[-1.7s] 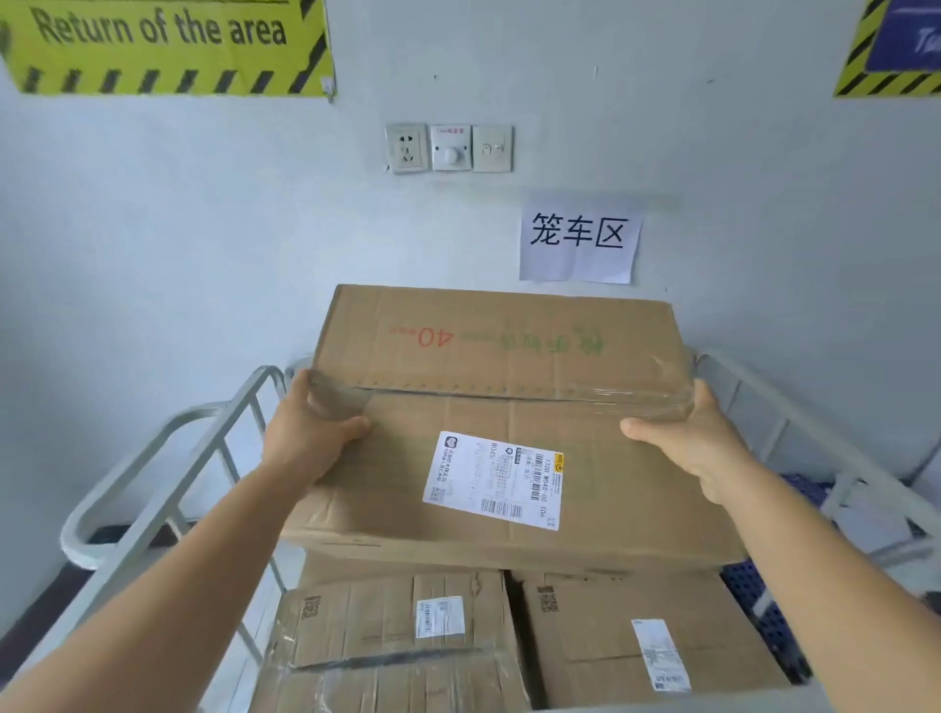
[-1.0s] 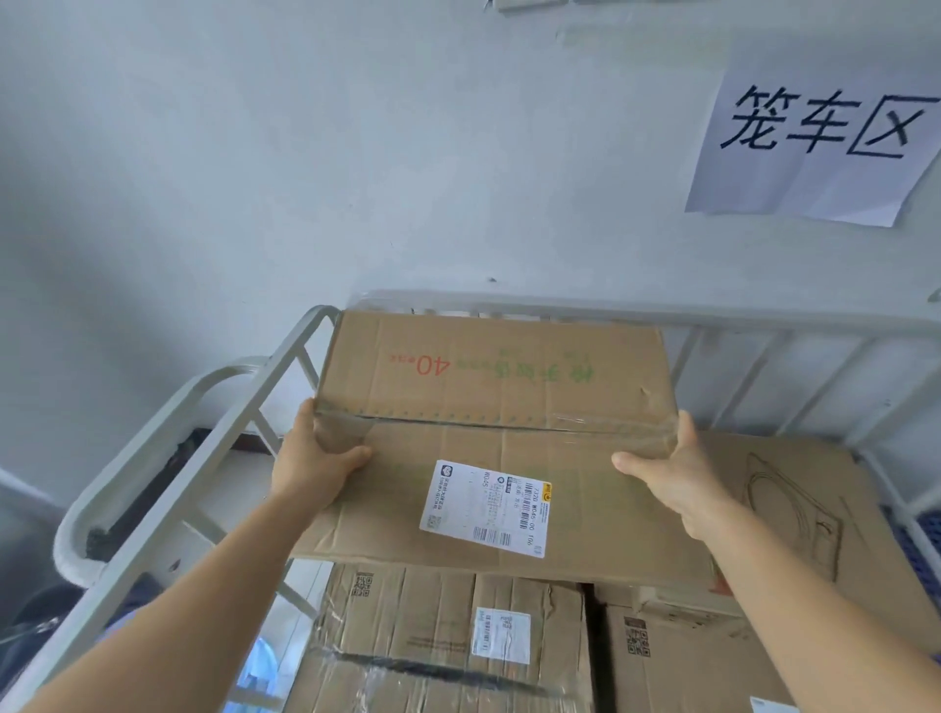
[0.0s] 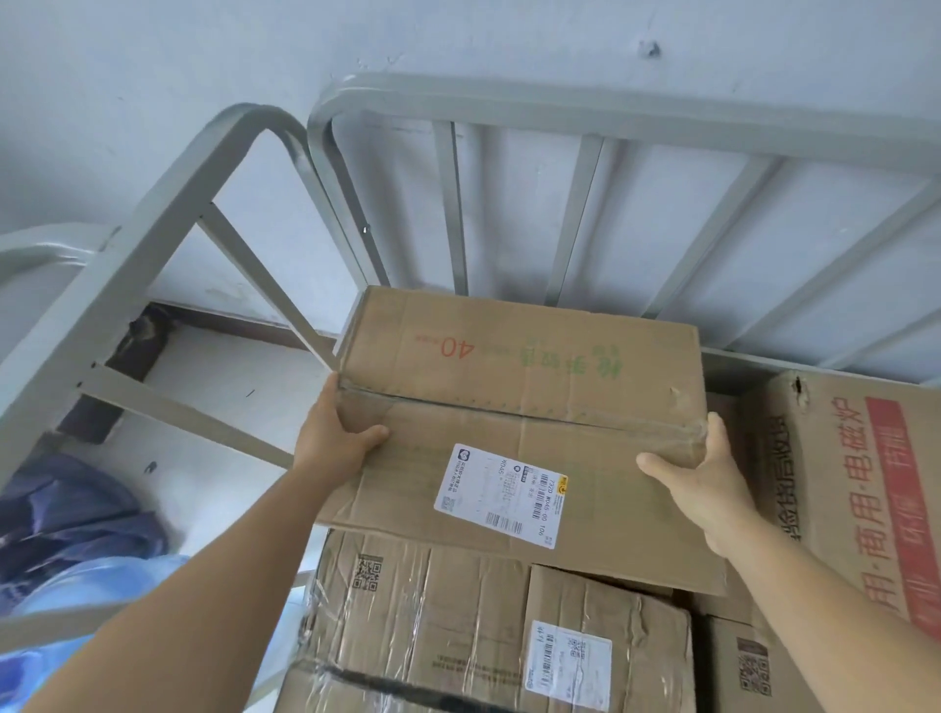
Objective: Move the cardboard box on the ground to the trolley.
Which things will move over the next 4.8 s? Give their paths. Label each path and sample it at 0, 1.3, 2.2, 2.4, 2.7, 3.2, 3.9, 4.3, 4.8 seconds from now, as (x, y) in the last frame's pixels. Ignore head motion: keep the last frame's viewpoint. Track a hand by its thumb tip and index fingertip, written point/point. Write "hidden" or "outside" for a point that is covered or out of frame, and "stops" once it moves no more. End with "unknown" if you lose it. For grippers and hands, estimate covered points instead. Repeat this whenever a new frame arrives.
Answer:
cardboard box with red 40 and green print: (518, 434) (635, 654) (635, 654) hidden hidden hidden hidden hidden hidden
left hand: (387, 427)/(335, 369) outside/(742, 622) unknown
right hand: (638, 454)/(715, 411) outside unknown

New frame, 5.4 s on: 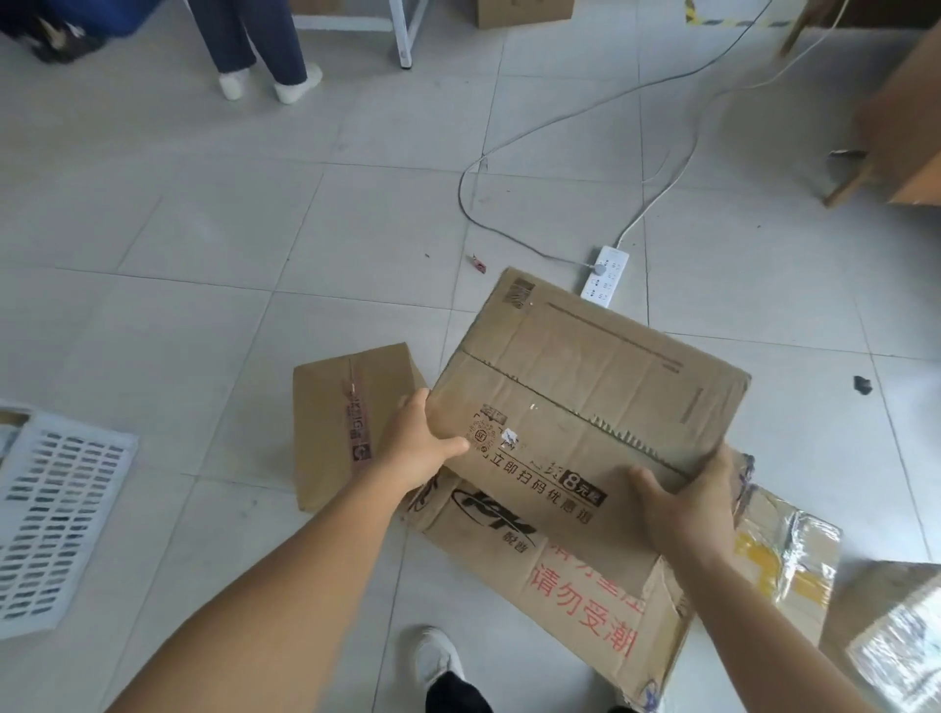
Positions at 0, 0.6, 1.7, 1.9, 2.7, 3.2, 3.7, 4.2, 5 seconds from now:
SF Express cardboard box: (585, 412) (315, 352) (327, 416) stops
cardboard box with TOP logo and red text: (573, 581) (573, 581) (573, 581) (573, 581) (584, 513) (601, 536) (660, 612) outside hidden
left hand: (469, 435)/(423, 382) (251, 428)/(216, 422) (357, 487)/(317, 449) (441, 500)/(407, 451) (493, 526)/(442, 491) (500, 558)/(445, 502) (512, 667)/(416, 598) outside unknown
right hand: (628, 463)/(693, 439) (377, 354)/(414, 306) (430, 462)/(469, 410) (524, 506)/(574, 462) (653, 549)/(723, 515) (675, 565)/(737, 510) (761, 621)/(829, 533) outside unknown

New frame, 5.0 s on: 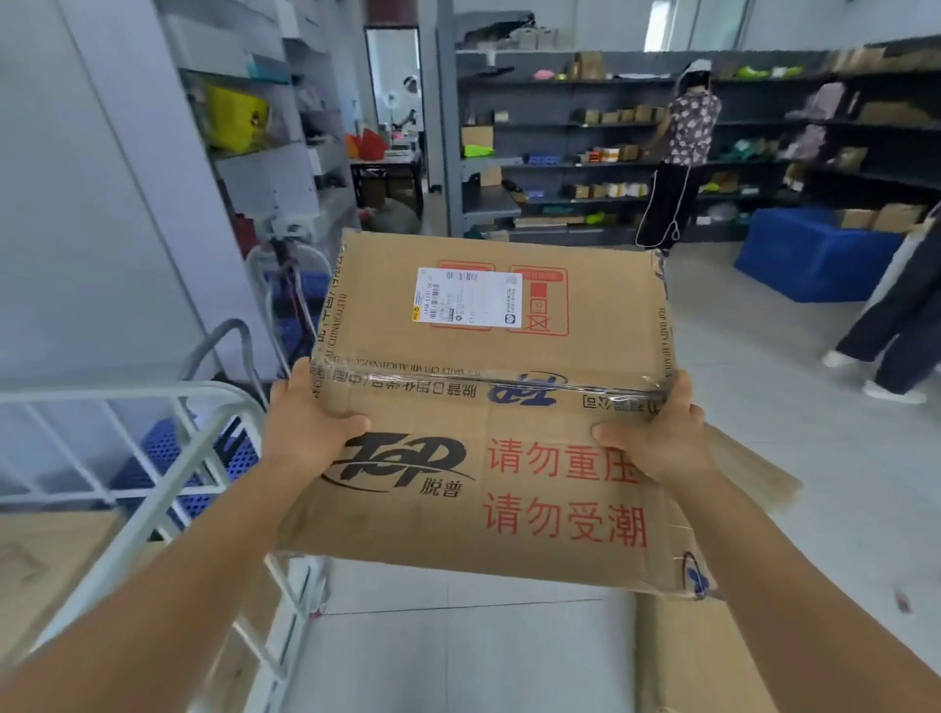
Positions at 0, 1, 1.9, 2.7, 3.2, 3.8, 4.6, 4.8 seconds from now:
cardboard box with TOP logo and red text: (496, 404) outside outside (70, 572) (100, 574) (93, 577) outside outside
left hand: (370, 421)/(324, 367) outside outside outside (38, 680)/outside (24, 677)/outside outside outside
right hand: (594, 428)/(669, 373) outside outside (114, 512)/(115, 473) (145, 522)/(148, 484) (143, 523)/(148, 489) outside outside

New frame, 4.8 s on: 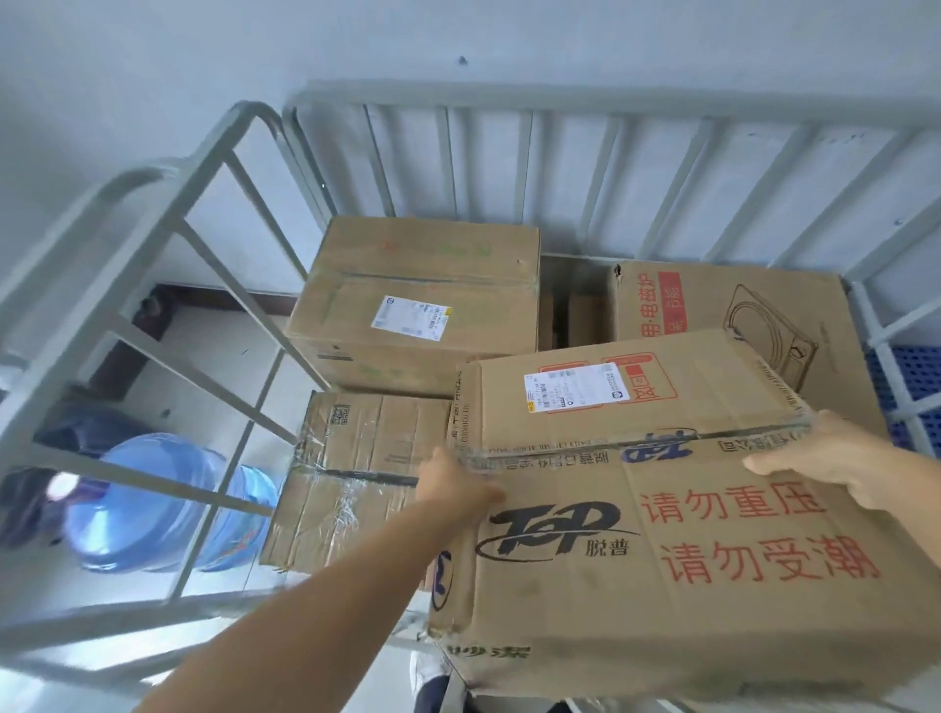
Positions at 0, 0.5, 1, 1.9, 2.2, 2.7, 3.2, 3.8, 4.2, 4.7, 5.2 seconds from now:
cardboard box with TOP logo and red text: (647, 500) (490, 462) (367, 456) (345, 453) (326, 468) (326, 468) (326, 468) hidden hidden hidden hidden
left hand: (501, 493)/(461, 461) (370, 467)/(324, 431) (269, 468)/(233, 434) (297, 471)/(266, 413) (366, 470)/(349, 389) (659, 668)/(683, 510) outside unknown
right hand: (734, 473)/(776, 447) (585, 462)/(636, 428) (455, 471)/(507, 437) (432, 482)/(489, 426) (454, 486)/(498, 401) (744, 707)/(894, 614) unknown

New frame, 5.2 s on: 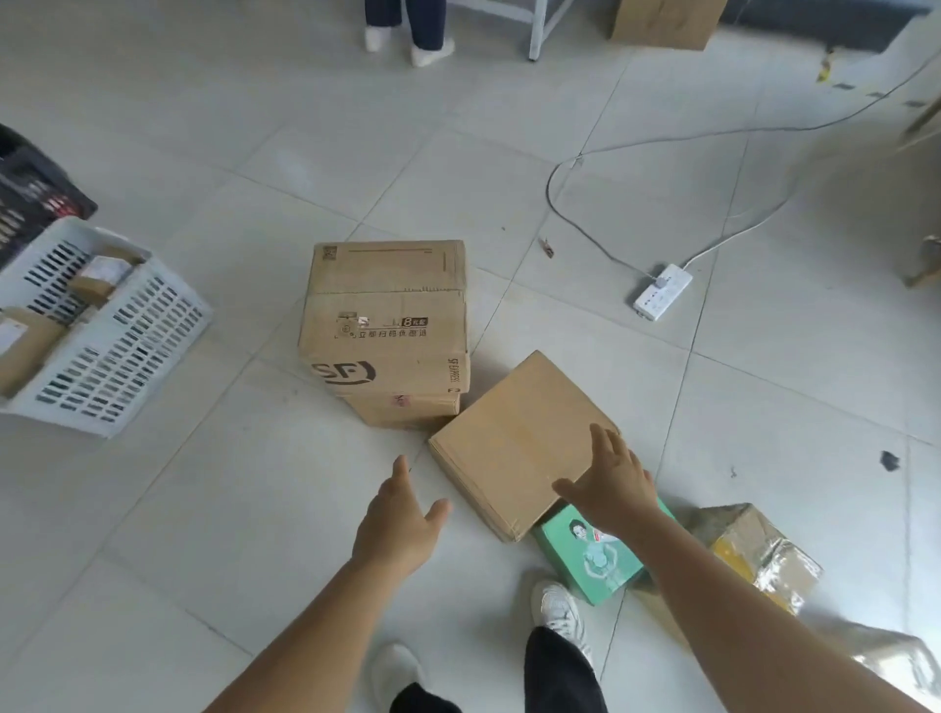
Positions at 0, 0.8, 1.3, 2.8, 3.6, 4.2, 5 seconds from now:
plain flat cardboard box: (525, 441) (523, 437) (516, 447) outside hidden hidden outside
left hand: (443, 491)/(396, 446) (496, 473)/(447, 470) (492, 495)/(441, 486) unknown
right hand: (554, 477)/(595, 419) (571, 433)/(590, 388) (561, 443)/(578, 395) outside unknown

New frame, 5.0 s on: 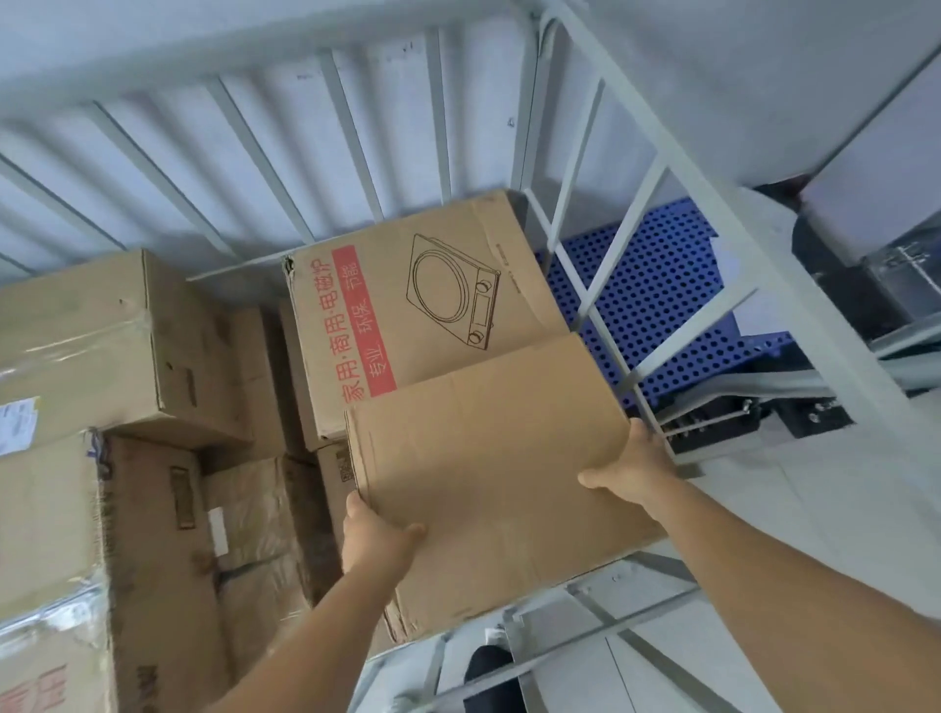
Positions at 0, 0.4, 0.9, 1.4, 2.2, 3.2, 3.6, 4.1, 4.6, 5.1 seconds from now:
plain flat cardboard box: (497, 478) (505, 471) (529, 504) (529, 504) (529, 504) hidden hidden hidden hidden hidden
left hand: (423, 525)/(366, 494) (430, 530)/(381, 500) (455, 507)/(402, 442) (576, 646)/(565, 494) unknown
right hand: (576, 474)/(637, 418) (578, 481)/(627, 427) (582, 480)/(636, 409) (705, 683)/(849, 577) unknown

